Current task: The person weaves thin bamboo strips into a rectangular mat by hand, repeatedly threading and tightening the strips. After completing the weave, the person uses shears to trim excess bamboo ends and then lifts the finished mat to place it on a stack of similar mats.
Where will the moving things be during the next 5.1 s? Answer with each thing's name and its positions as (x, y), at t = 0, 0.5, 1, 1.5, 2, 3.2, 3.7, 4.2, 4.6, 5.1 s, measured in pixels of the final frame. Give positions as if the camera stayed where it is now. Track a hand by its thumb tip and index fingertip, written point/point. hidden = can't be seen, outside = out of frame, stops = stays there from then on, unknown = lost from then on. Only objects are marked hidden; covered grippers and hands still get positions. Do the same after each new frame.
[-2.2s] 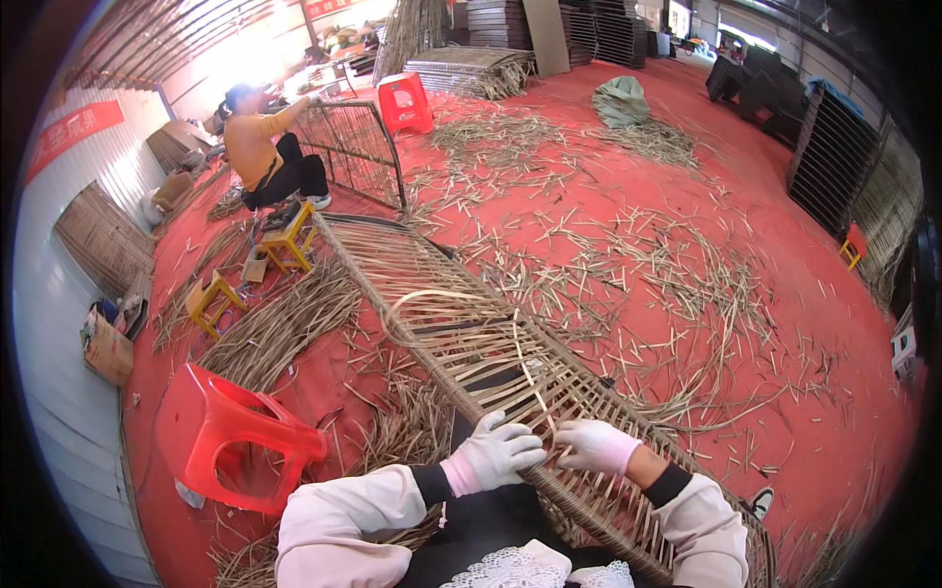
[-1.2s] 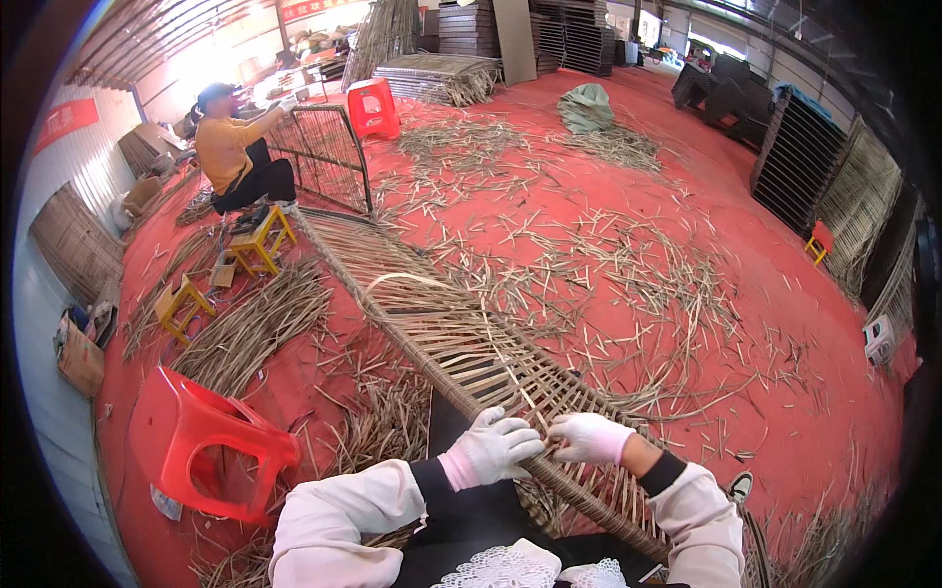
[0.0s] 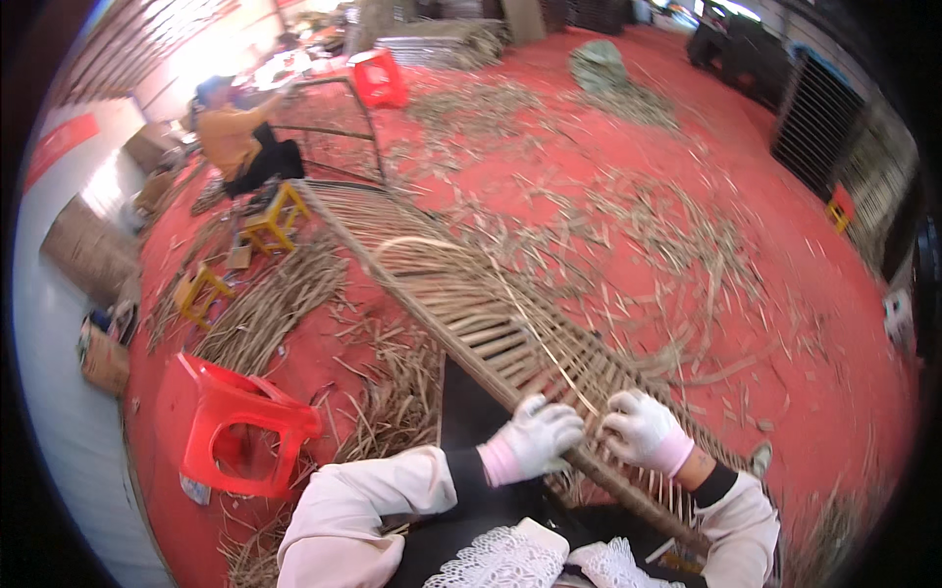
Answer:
woven bamboo mat on a rectangular frame: (493, 323) (570, 387) (571, 393) (561, 387) (510, 342) (510, 341) (468, 287) (430, 279) (439, 283) (445, 279)
thin pale bamboo strip: (548, 350) (575, 389) (594, 392) (577, 400) (587, 384) (724, 521) (407, 245) (382, 274) (423, 262) (425, 273)
left hand: (561, 466)/(579, 438) (564, 469)/(591, 445) (579, 480)/(603, 457) (601, 505)/(630, 486) (610, 507)/(640, 475) (389, 320)/(381, 309) (379, 246)/(389, 238) (371, 279)/(380, 264) (382, 291)/(391, 262) (384, 296)/(395, 272)
right hand: (606, 439)/(612, 428) (627, 467)/(615, 454) (624, 475)/(630, 474) (643, 474)/(635, 452) (649, 476)/(650, 463) (830, 443)/(834, 433) (374, 313)/(361, 293) (376, 276)/(376, 286) (428, 284)/(418, 274) (420, 293)/(426, 281)

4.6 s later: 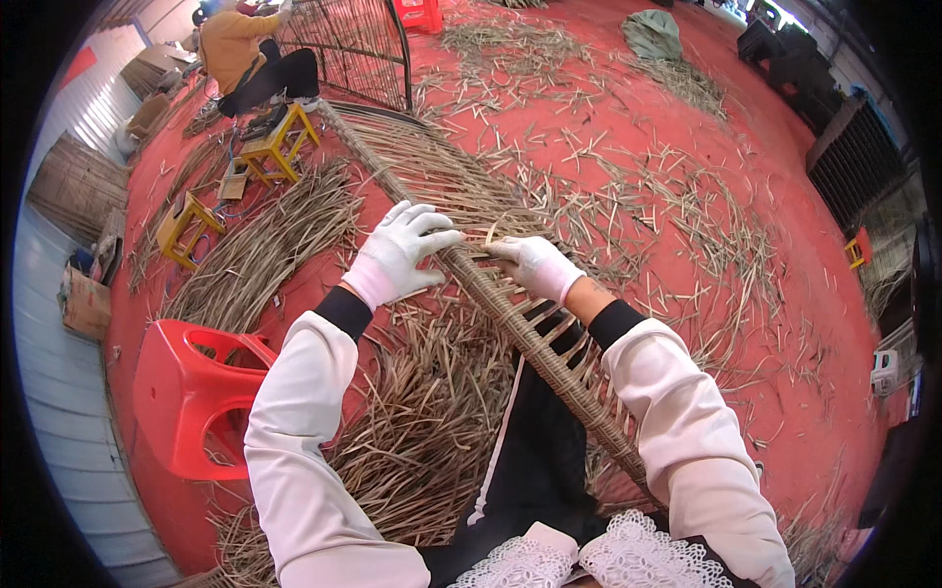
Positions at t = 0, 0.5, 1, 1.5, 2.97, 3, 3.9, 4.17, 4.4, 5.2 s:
woven bamboo mat on a rectangular frame: (508, 265) (516, 260) (514, 272) (517, 271) (519, 276) (521, 279) (538, 291) (537, 296) (541, 308) (550, 313)
thin pale bamboo strip: (490, 235) (489, 248) (460, 258) (496, 261) (531, 301) (533, 302) (554, 332) (557, 334) (560, 344) (597, 346)
left hand: (439, 272)/(459, 236) (442, 279)/(460, 248) (441, 275)/(457, 252) (469, 308)/(484, 278) (495, 352)/(521, 321) (496, 353)/(521, 321) (516, 360)/(552, 340) (511, 373)/(541, 347) (512, 378)/(531, 353) (542, 409)/(567, 377)
right hand: (495, 265)/(481, 249) (482, 274)/(488, 258) (450, 285)/(459, 294) (517, 298)/(510, 282) (549, 327)/(553, 316) (552, 322)/(554, 313) (569, 351)/(562, 335) (566, 356)/(571, 345) (557, 370)/(570, 374) (594, 385)/(601, 373)

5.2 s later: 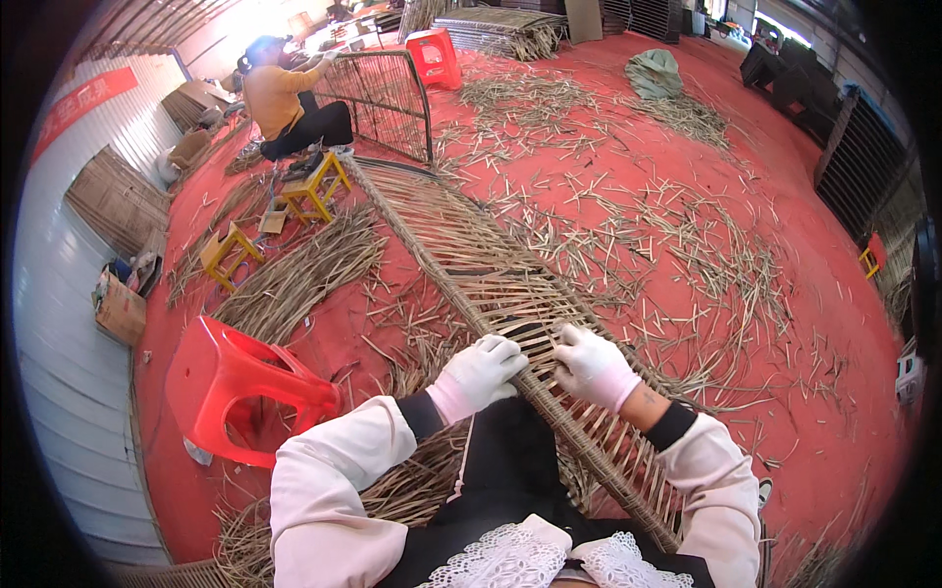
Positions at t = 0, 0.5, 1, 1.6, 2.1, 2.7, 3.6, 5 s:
woven bamboo mat on a rectangular frame: (523, 316) (528, 328) (514, 308) (520, 301) (536, 310) (534, 310) (539, 316) (625, 419)
thin pale bamboo strip: (556, 338) (546, 331) (555, 326) (555, 324) (560, 340) (569, 339) (580, 354) (617, 398)
left hand: (508, 391)/(527, 361) (519, 399)/(541, 372) (531, 420)/(553, 391) (547, 430)/(576, 408) (549, 424)/(569, 409) (562, 458)/(590, 432) (586, 475)/(621, 458) (611, 496)/(641, 469)
right hand: (554, 371)/(562, 363) (558, 408)/(558, 396) (574, 413)/(578, 404) (586, 422)/(582, 407) (558, 457)/(573, 458) (613, 443)/(615, 430) (629, 470)/(628, 457) (649, 480)/(650, 470)

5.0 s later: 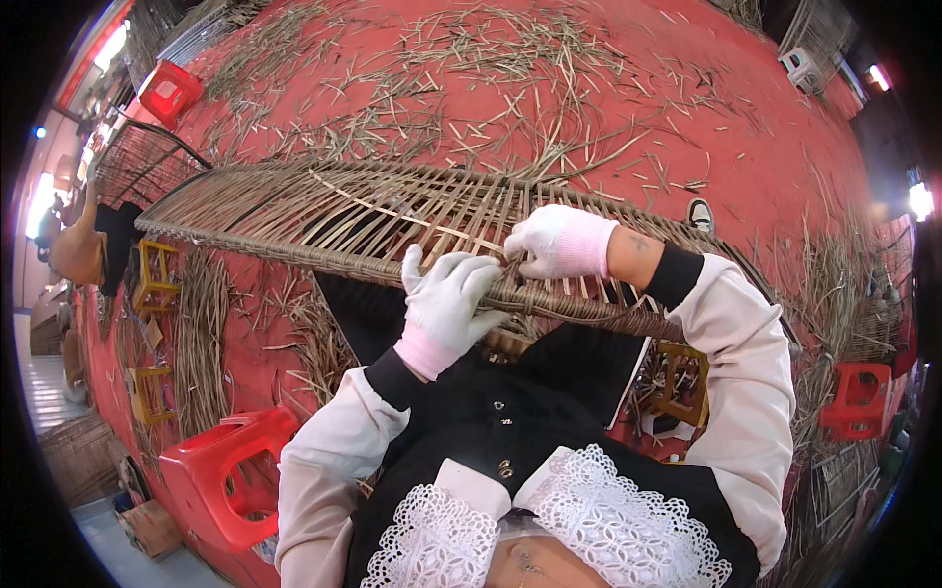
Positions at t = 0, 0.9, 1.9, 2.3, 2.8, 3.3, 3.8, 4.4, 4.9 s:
woven bamboo mat on a rectangular frame: (442, 235) (345, 228) (247, 218) (257, 212) (259, 213) (256, 213) (252, 215) (252, 211) (263, 205)
thin pale bamboo strip: (419, 223) (419, 234) (212, 230) (233, 206) (237, 188) (224, 180) (230, 183) (242, 194) (248, 220)
left hand: (497, 316)/(496, 270) (515, 315)/(521, 293) (215, 251)/(201, 233) (219, 253)/(209, 220) (225, 254)/(221, 226) (230, 253)/(229, 224) (225, 253)/(224, 226) (220, 257)/(213, 236) (237, 257)/(229, 229)
right hand: (524, 275)/(521, 264) (566, 329)/(580, 324) (209, 240)/(218, 219) (237, 209)/(240, 203) (256, 218)/(261, 208) (236, 225)/(233, 221) (240, 229)/(241, 218) (226, 266)/(229, 263) (255, 228)/(250, 216)

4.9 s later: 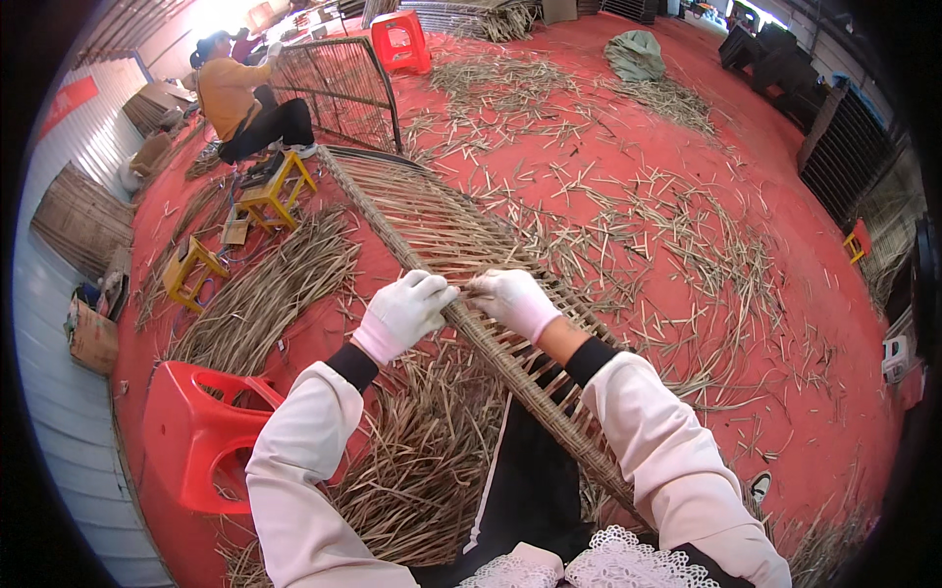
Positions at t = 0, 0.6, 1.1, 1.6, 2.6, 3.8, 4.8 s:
woven bamboo mat on a rectangular frame: (500, 294) (500, 319) (496, 319) (514, 332) (525, 344) (546, 367) (519, 321)
thin pale bamboo strip: (468, 288) (502, 272) (498, 285) (511, 287) (526, 294) (553, 331) (548, 324)
left hand: (436, 320)/(454, 290) (429, 323)/(442, 299) (429, 325)/(438, 303) (459, 352)/(474, 323) (486, 382)/(502, 349) (509, 406)/(534, 383) (534, 421)/(560, 389)
right hand: (471, 304)/(471, 285) (452, 317)/(457, 324) (487, 346)/(489, 340) (505, 342)/(516, 334) (541, 365)/(542, 352) (550, 414)/(559, 416) (585, 403)/(577, 388)

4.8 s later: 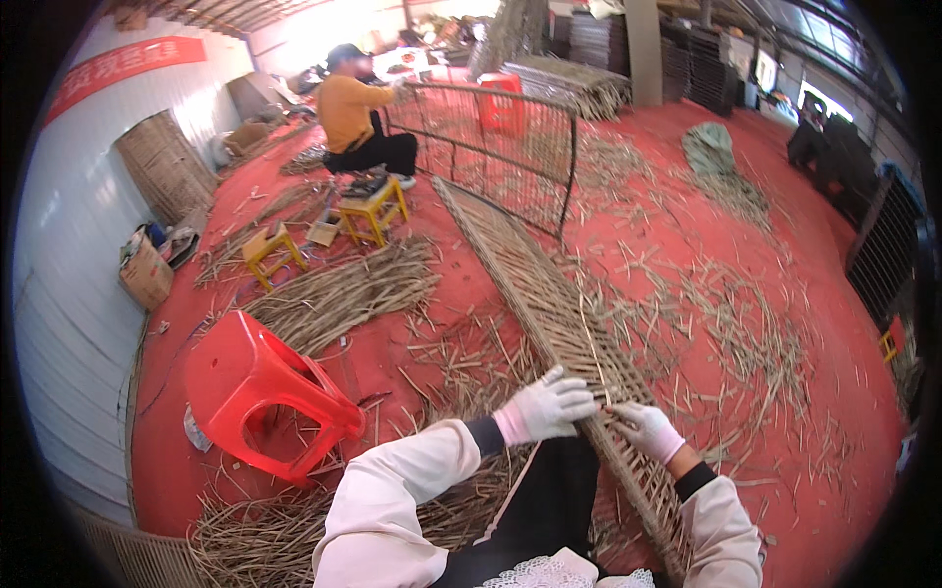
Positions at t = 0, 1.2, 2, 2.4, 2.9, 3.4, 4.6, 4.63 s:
woven bamboo mat on a rectangular frame: (574, 345) (590, 374) (587, 378) (607, 399) (613, 406) (622, 416) (606, 384) (605, 388)
thin pale bamboo strip: (596, 353) (678, 509) (618, 440) (625, 415) (630, 421) (609, 452) (640, 468) (639, 471)
left hand: (568, 432)/(596, 404) (598, 444)/(602, 427) (604, 441)/(605, 428) (585, 456)/(598, 402) (584, 456)/(609, 431) (586, 454)/(606, 445) (604, 488)/(624, 464) (603, 488)/(625, 464)
right hand: (613, 424)/(609, 411) (774, 551)/(775, 557) (623, 459)/(624, 453) (626, 440)/(624, 431) (628, 454)/(631, 444) (597, 482)/(605, 486) (642, 478)/(650, 473) (640, 481)/(650, 477)

